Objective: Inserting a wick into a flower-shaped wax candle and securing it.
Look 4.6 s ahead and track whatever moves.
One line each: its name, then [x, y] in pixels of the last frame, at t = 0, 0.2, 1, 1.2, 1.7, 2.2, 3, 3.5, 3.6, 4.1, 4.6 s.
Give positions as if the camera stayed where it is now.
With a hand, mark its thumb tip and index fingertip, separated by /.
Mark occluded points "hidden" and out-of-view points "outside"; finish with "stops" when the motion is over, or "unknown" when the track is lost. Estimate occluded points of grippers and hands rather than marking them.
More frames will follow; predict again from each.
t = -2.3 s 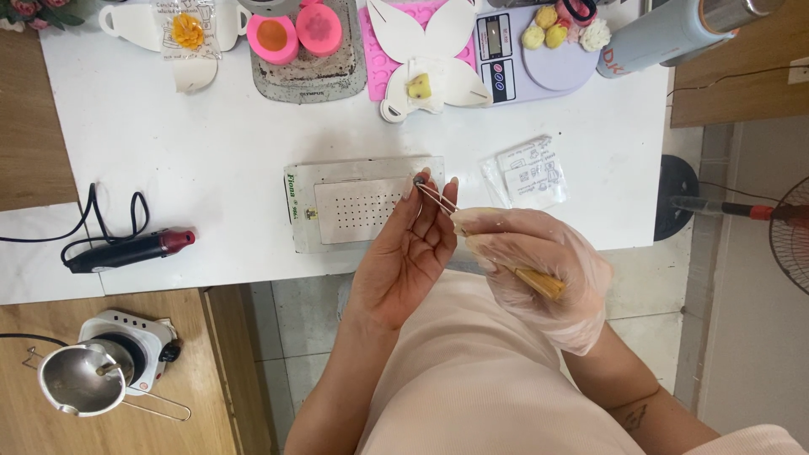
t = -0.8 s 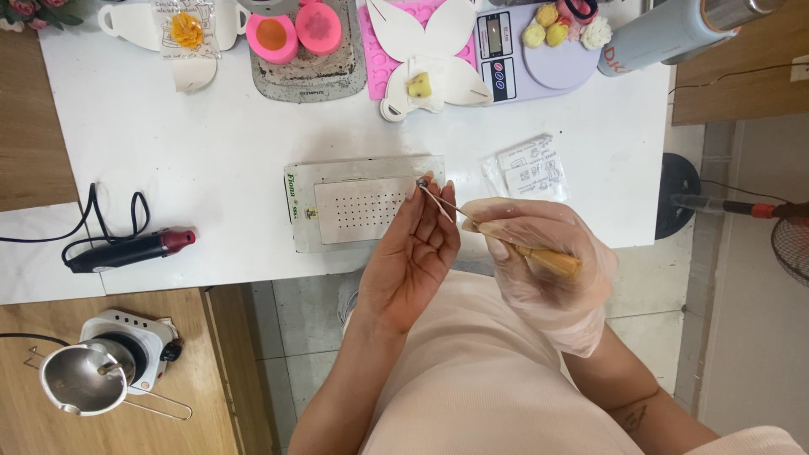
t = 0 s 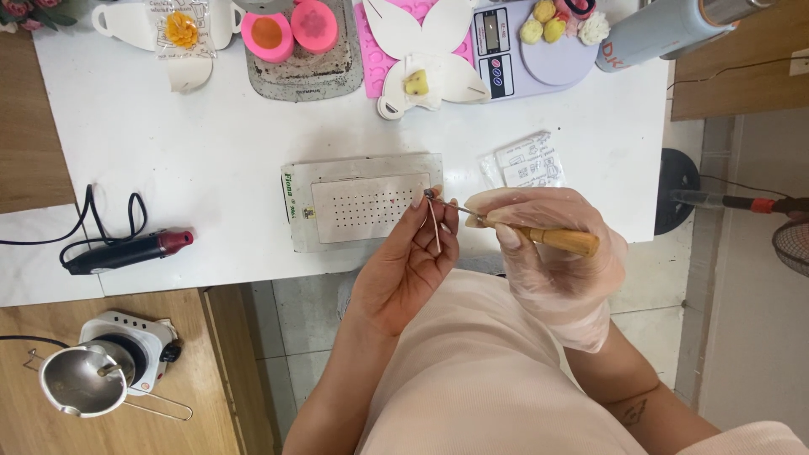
wooden-handled metal carving tool: [513, 229] [513, 228] [489, 252] [516, 243] [519, 250] [527, 256] [529, 263] [527, 271] [526, 261] [524, 239] [516, 255]
white candle wick with metal tab: [435, 221] [433, 222] [423, 228] [432, 229] [458, 247] [469, 259] [463, 278] [462, 279] [457, 259] [431, 242] [438, 240]
left hand: [416, 204]/[436, 197] [415, 204]/[436, 197] [413, 212]/[429, 205] [409, 205]/[423, 197] [465, 262]/[449, 234] [478, 271]/[467, 251] [467, 273]/[466, 247] [467, 269]/[464, 242] [463, 264]/[459, 236] [424, 224]/[434, 207] [415, 216]/[429, 199]
right hand: [495, 221]/[516, 203] [495, 221]/[514, 202] [470, 262]/[485, 227] [504, 256]/[523, 225] [512, 256]/[524, 231] [522, 258]/[533, 242] [518, 271]/[533, 246] [517, 273]/[536, 255] [522, 264]/[529, 247] [515, 248]/[534, 227] [508, 257]/[527, 236]

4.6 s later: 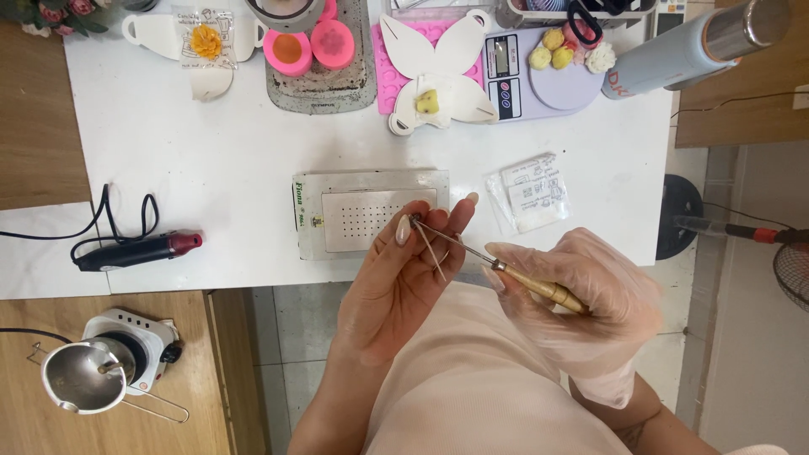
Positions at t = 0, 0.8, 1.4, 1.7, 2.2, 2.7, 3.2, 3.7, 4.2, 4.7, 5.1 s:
wooden-handled metal carving tool: [503, 268] [504, 265] [504, 268] [501, 280] [502, 279] [501, 266] [491, 264] [490, 275] [517, 290] [537, 279] [532, 293]
white candle wick with metal tab: [430, 250] [429, 251] [434, 253] [439, 255] [438, 251] [408, 234] [422, 243] [421, 256] [459, 282] [480, 298] [463, 268]
left hand: [408, 226]/[422, 210] [403, 224]/[426, 211] [411, 227]/[429, 210] [410, 231]/[429, 217] [414, 224]/[432, 210] [389, 210]/[409, 197] [403, 217]/[424, 205] [404, 225]/[424, 217] [479, 297]/[468, 270] [482, 281]/[489, 254] [476, 278]/[493, 257]
right hand: [496, 270]/[513, 250] [496, 267]/[513, 252] [496, 270]/[506, 243] [486, 284]/[501, 260] [485, 282]/[499, 253] [496, 271]/[507, 242] [486, 270]/[492, 241] [484, 278]/[493, 255] [528, 305]/[513, 279] [544, 289]/[531, 267] [521, 306]/[540, 281]

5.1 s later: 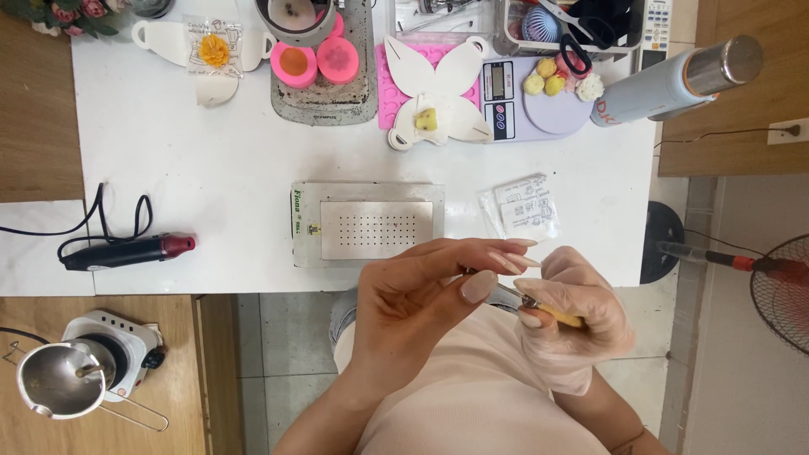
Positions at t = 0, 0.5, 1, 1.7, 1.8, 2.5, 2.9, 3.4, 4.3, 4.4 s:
wooden-handled metal carving tool: [531, 303] [512, 277] [509, 254] [497, 228] [502, 220] [510, 185] [499, 179] [505, 55] [448, 17] [448, 17]
white candle wick with metal tab: [470, 273] [439, 245] [415, 236] [450, 221] [453, 218] [396, 203] [477, 190] [420, 158] [451, 119] [458, 124]
left hand: [483, 283]/[499, 263] [452, 250]/[470, 228] [386, 209]/[393, 188] [413, 220]/[429, 194] [414, 219]/[429, 197] [397, 205]/[409, 195] [475, 205]/[477, 189] [421, 152]/[422, 146] [449, 128]/[446, 122] [455, 135]/[449, 124]
right hand: [521, 314]/[539, 292] [505, 282]/[520, 269] [483, 270]/[514, 240] [464, 230]/[488, 211] [469, 225]/[486, 208] [490, 199]/[496, 196] [488, 191]/[489, 191] [505, 55]/[506, 48] [452, 123]/[446, 118] [463, 120]/[455, 116]

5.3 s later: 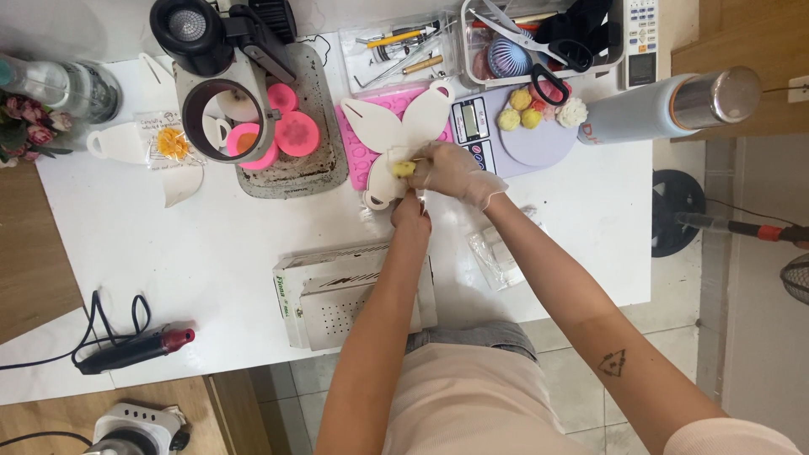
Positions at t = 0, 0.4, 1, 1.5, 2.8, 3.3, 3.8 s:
white candle wick with metal tab: hidden hidden [408, 275] [478, 383] [453, 419] [453, 409] [437, 401]
yellow flower-shaped wax candle: [403, 168] [443, 182] [425, 279] [398, 287] [401, 274] [408, 280] [396, 271]
white tissue paper: [399, 181] [402, 191] [420, 295] [413, 318] [414, 301] [410, 310] [406, 297]
left hand: [410, 184]/[410, 189] [406, 208]/[399, 198] [397, 285]/[395, 271] [378, 327]/[376, 261] [379, 305]/[398, 252] [396, 316]/[404, 253] [372, 300]/[398, 250]
right hand: [407, 185]/[409, 161] [449, 192]/[443, 181] [430, 337]/[443, 286] [410, 408]/[451, 350] [448, 396]/[472, 403] [439, 388]/[462, 389] [440, 394]/[464, 393]

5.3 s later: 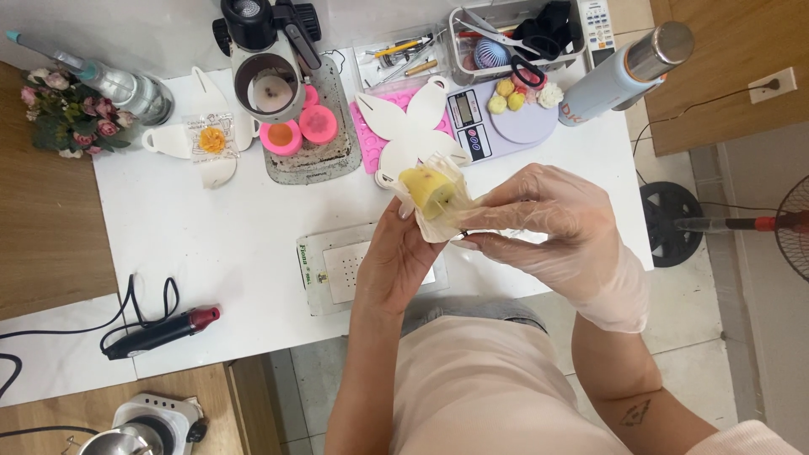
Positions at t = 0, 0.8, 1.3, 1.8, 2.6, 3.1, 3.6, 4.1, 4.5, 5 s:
white candle wick with metal tab: [455, 219] [462, 217] [464, 224] [427, 209] [460, 233] [452, 233] [453, 233] [461, 239] stops
yellow flower-shaped wax candle: [427, 191] [421, 199] [422, 204] [412, 194] [422, 203] [425, 206] [429, 210] [437, 223] stops
white tissue paper: [434, 206] [428, 206] [428, 210] [422, 213] [424, 214] [426, 216] [428, 219] [432, 229] stops
left hand: [396, 203]/[423, 175] [424, 222]/[403, 185] [428, 229]/[402, 191] [379, 209]/[406, 187] [418, 224]/[404, 198] [420, 224]/[409, 202] [426, 229]/[412, 204] [434, 243]/[417, 213] stops
right hand: [470, 252]/[465, 217] [462, 248]/[466, 196] [494, 199]/[464, 205] [482, 209]/[467, 201] [480, 222]/[477, 204] [463, 250]/[456, 225] [462, 245]/[453, 225] [464, 257]/[456, 233] [462, 249]/[460, 229] [463, 246]/[458, 228]

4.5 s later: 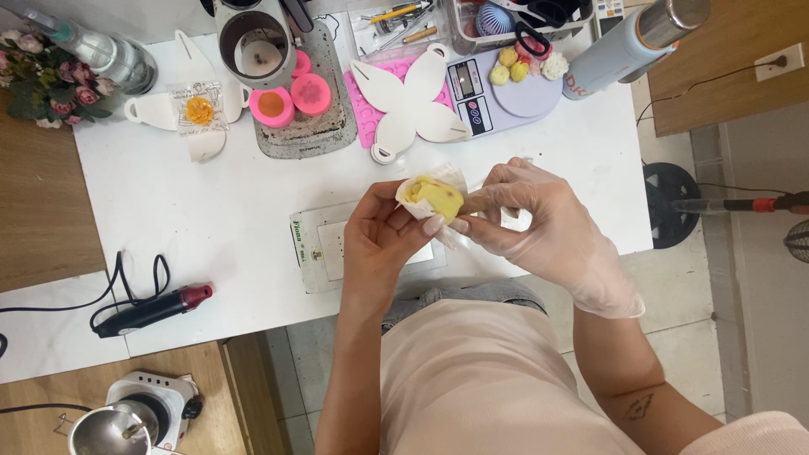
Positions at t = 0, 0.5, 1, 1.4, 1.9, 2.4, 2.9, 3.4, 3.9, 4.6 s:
white candle wick with metal tab: [460, 216] [461, 221] [439, 209] [450, 217] [454, 221] hidden hidden hidden hidden hidden
yellow flower-shaped wax candle: [436, 198] [439, 198] [419, 185] [432, 191] [445, 199] [450, 211] [459, 236] [447, 248] [445, 239] [420, 194]
white tissue paper: [431, 206] [434, 206] [428, 204] [437, 208] [445, 215] [451, 227] [464, 251] [451, 261] [444, 259] [418, 214]
left hand: [435, 222]/[418, 191] [436, 223]/[419, 191] [392, 201]/[414, 177] [402, 203]/[427, 182] [417, 210]/[436, 185] [433, 227]/[435, 196] [436, 241]/[451, 212] [424, 240]/[443, 226] [413, 224]/[436, 221] [393, 193]/[426, 180]
right hand: [464, 230]/[461, 208] [464, 226]/[459, 208] [457, 245]/[447, 201] [461, 237]/[461, 201] [461, 231]/[482, 197] [470, 230]/[483, 157] [499, 169]/[484, 177] [466, 220]/[453, 196] [464, 220]/[456, 199] [436, 171]/[430, 173]

